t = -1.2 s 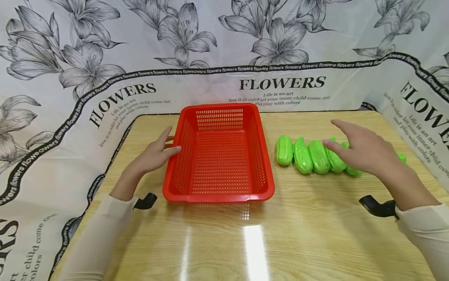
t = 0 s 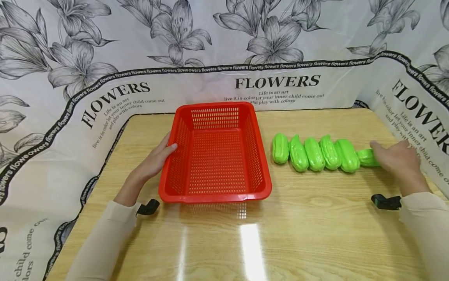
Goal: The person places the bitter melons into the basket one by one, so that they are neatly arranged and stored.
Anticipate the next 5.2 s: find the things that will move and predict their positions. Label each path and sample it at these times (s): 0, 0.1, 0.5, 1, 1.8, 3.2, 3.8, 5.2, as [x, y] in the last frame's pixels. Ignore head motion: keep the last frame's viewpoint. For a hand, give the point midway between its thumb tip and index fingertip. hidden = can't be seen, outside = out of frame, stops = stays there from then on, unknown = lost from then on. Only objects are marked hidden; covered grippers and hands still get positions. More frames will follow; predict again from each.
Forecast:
green bitter melon: [374, 158] [373, 157] [372, 157] [374, 155] [356, 121] [218, 126] [211, 162] [214, 190]
right hand: [395, 145] [394, 143] [385, 143] [384, 144] [357, 109] [217, 123] [208, 162] [214, 191]

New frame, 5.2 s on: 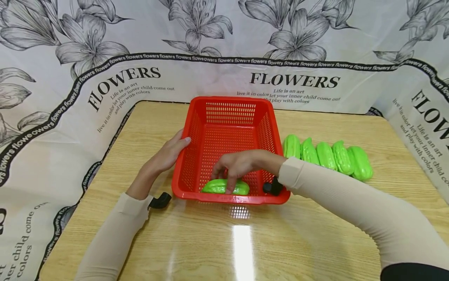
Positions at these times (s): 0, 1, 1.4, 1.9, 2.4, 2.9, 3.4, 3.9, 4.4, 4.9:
right hand: [226, 188] [226, 177] [230, 153] [256, 123] [310, 104] [359, 115] [376, 135] [371, 148] [368, 153] [371, 154]

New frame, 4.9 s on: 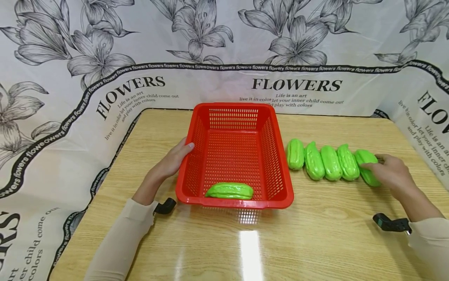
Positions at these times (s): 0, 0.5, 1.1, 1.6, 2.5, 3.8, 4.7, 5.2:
green bitter melon: [368, 168] [374, 161] [355, 136] [315, 121] [250, 137] [231, 174] stops
right hand: [376, 156] [383, 150] [362, 126] [320, 113] [254, 134] [232, 173] stops

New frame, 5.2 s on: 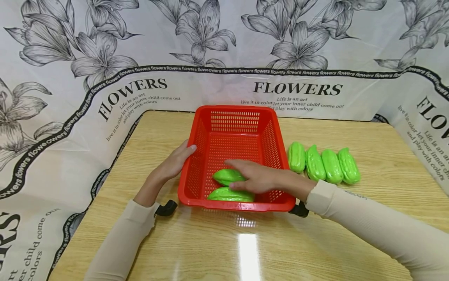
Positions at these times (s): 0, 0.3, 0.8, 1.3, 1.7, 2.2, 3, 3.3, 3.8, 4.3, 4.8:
green bitter melon: [349, 166] [349, 166] [349, 166] [349, 166] [349, 166] [349, 166] [348, 166] [348, 165] [347, 163] [348, 151] [331, 135]
right hand: [233, 173] [235, 167] [254, 148] [282, 139] [325, 133] [361, 141] [358, 152] [358, 152] [353, 152] [355, 140] [337, 125]

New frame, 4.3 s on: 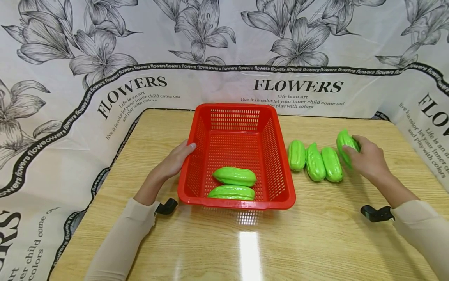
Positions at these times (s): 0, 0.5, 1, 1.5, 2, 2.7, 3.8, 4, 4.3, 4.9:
green bitter melon: [348, 149] [331, 133] [303, 121] [271, 120] [245, 145] [237, 158] [233, 162] stops
right hand: [355, 138] [337, 122] [307, 111] [274, 113] [247, 142] [238, 157] [234, 161] [234, 161] [237, 158] [269, 140]

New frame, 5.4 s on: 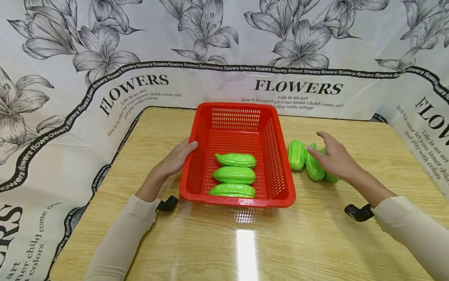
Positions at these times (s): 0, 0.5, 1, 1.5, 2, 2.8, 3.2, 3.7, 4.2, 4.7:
green bitter melon: [331, 169] [331, 165] [335, 167] [334, 149] [291, 124] [236, 119] [233, 135] [233, 147] stops
right hand: [317, 138] [330, 148] [341, 153] [338, 147] [294, 124] [243, 120] [239, 136] [238, 146] [236, 148] [236, 139]

